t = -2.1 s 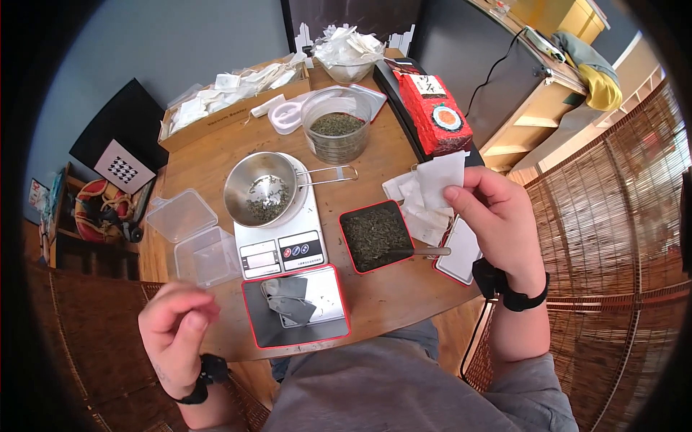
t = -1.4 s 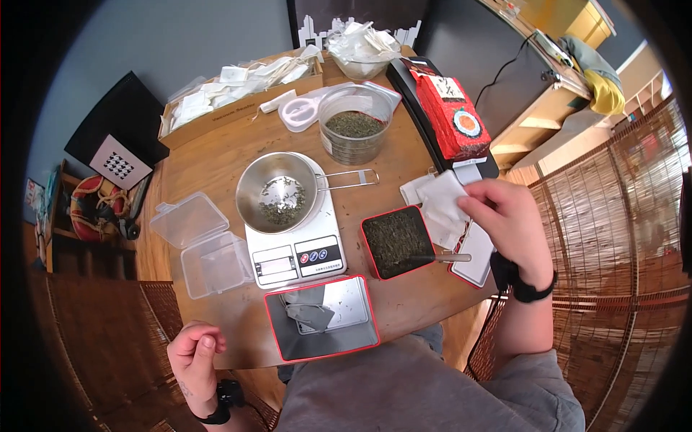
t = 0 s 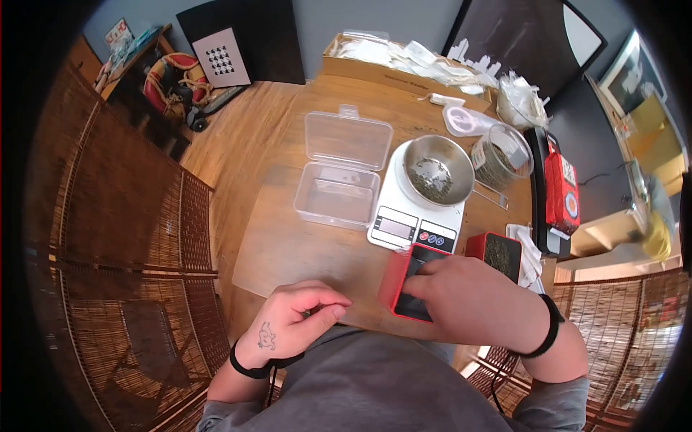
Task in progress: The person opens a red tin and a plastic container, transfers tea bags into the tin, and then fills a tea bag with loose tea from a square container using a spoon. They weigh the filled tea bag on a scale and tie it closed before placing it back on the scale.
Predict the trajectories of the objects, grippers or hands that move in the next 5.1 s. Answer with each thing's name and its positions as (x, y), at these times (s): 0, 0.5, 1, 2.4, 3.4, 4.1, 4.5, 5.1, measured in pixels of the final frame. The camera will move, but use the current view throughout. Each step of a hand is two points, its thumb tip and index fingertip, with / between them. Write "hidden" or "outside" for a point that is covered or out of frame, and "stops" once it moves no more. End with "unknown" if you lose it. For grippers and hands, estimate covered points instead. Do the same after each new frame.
drawstring tea bag: hidden hidden hidden (427, 270) (530, 280) (529, 276) (528, 267) (526, 276)
left hand: (341, 312)/(347, 305) (289, 307)/(295, 300) (277, 315)/(283, 308) (440, 295)/(453, 257) (534, 289)/(576, 256) (545, 273)/(549, 270) (539, 268)/(543, 263) (538, 270)/(547, 265)
right hand: (432, 303)/(423, 291) (449, 311)/(450, 312) (436, 306)/(419, 300) (479, 323)/(473, 287) (555, 300)/(566, 291) (552, 286)/(558, 284) (549, 289)/(555, 286) (548, 292)/(555, 288)

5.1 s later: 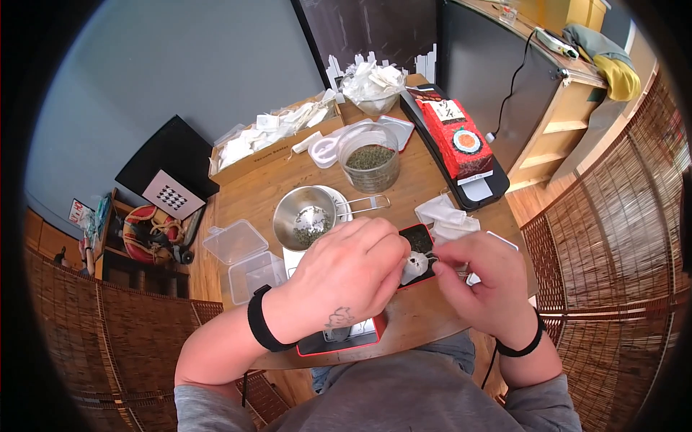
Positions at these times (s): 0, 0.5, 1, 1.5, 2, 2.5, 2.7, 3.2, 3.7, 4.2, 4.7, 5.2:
left hand: (393, 264)/(395, 257) (387, 253)/(390, 246) (388, 263)/(397, 252) (385, 263)/(395, 250) (390, 264)/(398, 253) (388, 262)/(397, 250) (389, 265)/(400, 253) (400, 273)/(411, 259) (400, 272)/(411, 262) (387, 277)/(403, 264) (386, 272)/(397, 261) (380, 276)/(395, 263)
right hand: (433, 274)/(437, 266) (444, 274)/(445, 267) (427, 265)/(429, 256) (437, 263)/(437, 253) (431, 265)/(429, 257) (432, 274)/(436, 267) (438, 263)/(442, 254) (435, 264)/(440, 257) (429, 273)/(435, 265) (445, 269)/(444, 256) (428, 273)/(436, 263) (432, 256)/(427, 239)

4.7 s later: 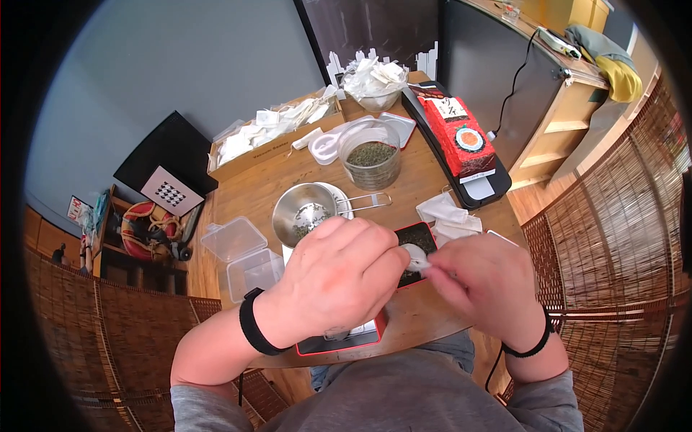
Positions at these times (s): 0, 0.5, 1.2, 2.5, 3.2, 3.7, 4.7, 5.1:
drawstring tea bag: (415, 258) (415, 258) (409, 257) (406, 257) (408, 264) (409, 267) (417, 277) (420, 276)
left hand: (388, 272)/(400, 260) (382, 275)/(398, 263) (380, 268)/(390, 258) (378, 275)/(393, 265) (382, 283)/(391, 272) (386, 285)/(396, 274) (389, 297)/(398, 285) (394, 293)/(412, 281)
right hand: (431, 272)/(439, 263) (436, 256)/(431, 238) (422, 269)/(430, 261) (430, 259)/(435, 261) (426, 278)/(426, 266) (423, 292)/(431, 284) (432, 300)/(441, 290) (440, 295)/(449, 286)

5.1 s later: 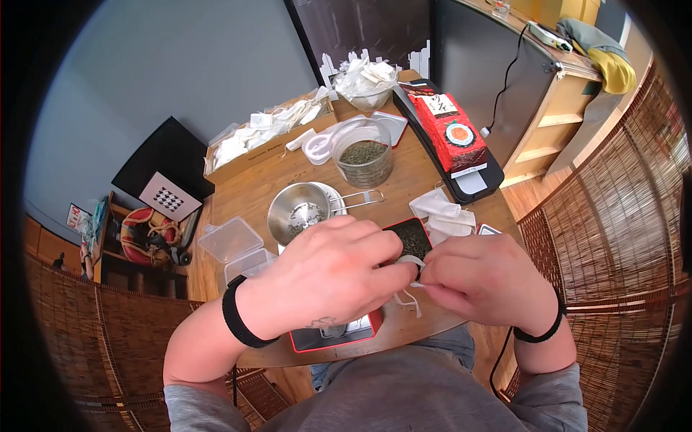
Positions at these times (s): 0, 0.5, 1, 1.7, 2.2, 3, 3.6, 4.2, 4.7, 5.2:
drawstring tea bag: (410, 269) (410, 262) (437, 243) (449, 219) (451, 222) (431, 224) (401, 234) (395, 238) (398, 236) (403, 231)
left hand: (386, 287)/(402, 274) (386, 284)/(398, 267) (400, 266)/(411, 250) (317, 278)/(321, 268) (361, 246)/(355, 243) (371, 239)/(363, 240) (371, 244)/(368, 236) (395, 243)/(388, 229) (396, 237)/(379, 237) (396, 233)/(383, 234)
right hand: (431, 287)/(439, 279) (428, 292)/(425, 243) (446, 258)/(423, 222) (412, 242)/(413, 224) (406, 245)/(402, 223) (423, 239)/(420, 222) (420, 234)/(421, 232) (420, 236)/(417, 229) (435, 222)/(440, 219) (418, 259)/(428, 250)

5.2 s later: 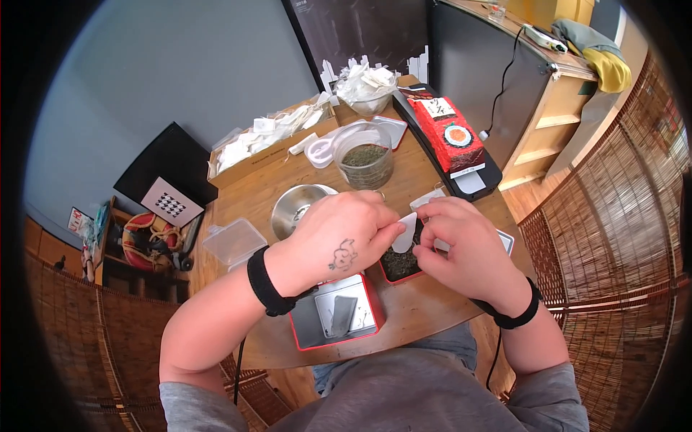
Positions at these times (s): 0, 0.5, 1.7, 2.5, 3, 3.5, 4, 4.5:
drawstring tea bag: (404, 232) (399, 231) (403, 222) (424, 216) (445, 216) stops
drawstring tea bag: (343, 314) (343, 314) (343, 314) (343, 314) (343, 314) (343, 314) (336, 310) (328, 305)
left hand: (397, 229)/(385, 231) (394, 222)/(377, 229) (397, 218)/(381, 227) (397, 216)/(388, 219) (286, 289)/(290, 269) (308, 368)/(274, 308) (324, 345)/(292, 300) (316, 350)/(283, 300)
right hand: (419, 255)/(429, 246) (410, 266)/(417, 254) (425, 255)/(402, 238) (434, 221)/(434, 183) (468, 208)/(467, 191) (334, 337)/(328, 330) (347, 339)/(352, 324) (331, 332)/(320, 326)

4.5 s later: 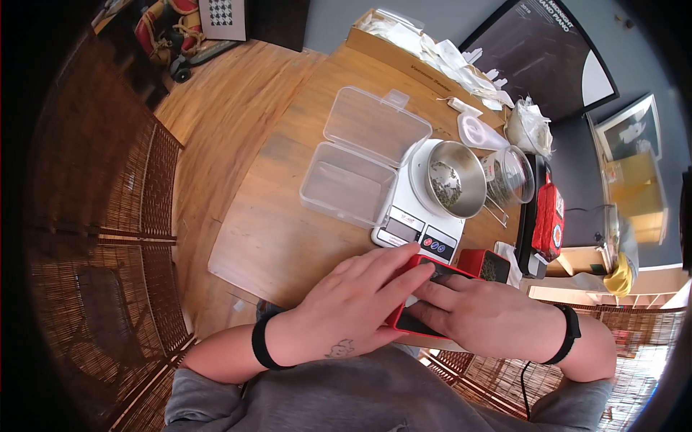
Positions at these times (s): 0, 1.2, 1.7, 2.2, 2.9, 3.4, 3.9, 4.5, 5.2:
drawstring tea bag: (424, 283) (528, 286) (524, 283) (520, 281) (526, 272) (514, 281) (516, 289) (507, 302) (512, 309)
left hand: (402, 331)/(430, 266) (543, 318)/(553, 294) (538, 299)/(556, 287) (541, 297)/(535, 293) (543, 292)/(539, 285) (539, 289)/(532, 289) (544, 295)/(536, 296) (536, 304)/(544, 302) (540, 307)/(552, 310)
right hand: (447, 326)/(426, 309) (557, 333)/(569, 315) (558, 306)/(550, 299) (548, 299)/(541, 294) (541, 298)/(537, 293) (538, 295)/(537, 288) (538, 307)/(546, 299) (536, 310)/(539, 305) (541, 321)/(547, 310)

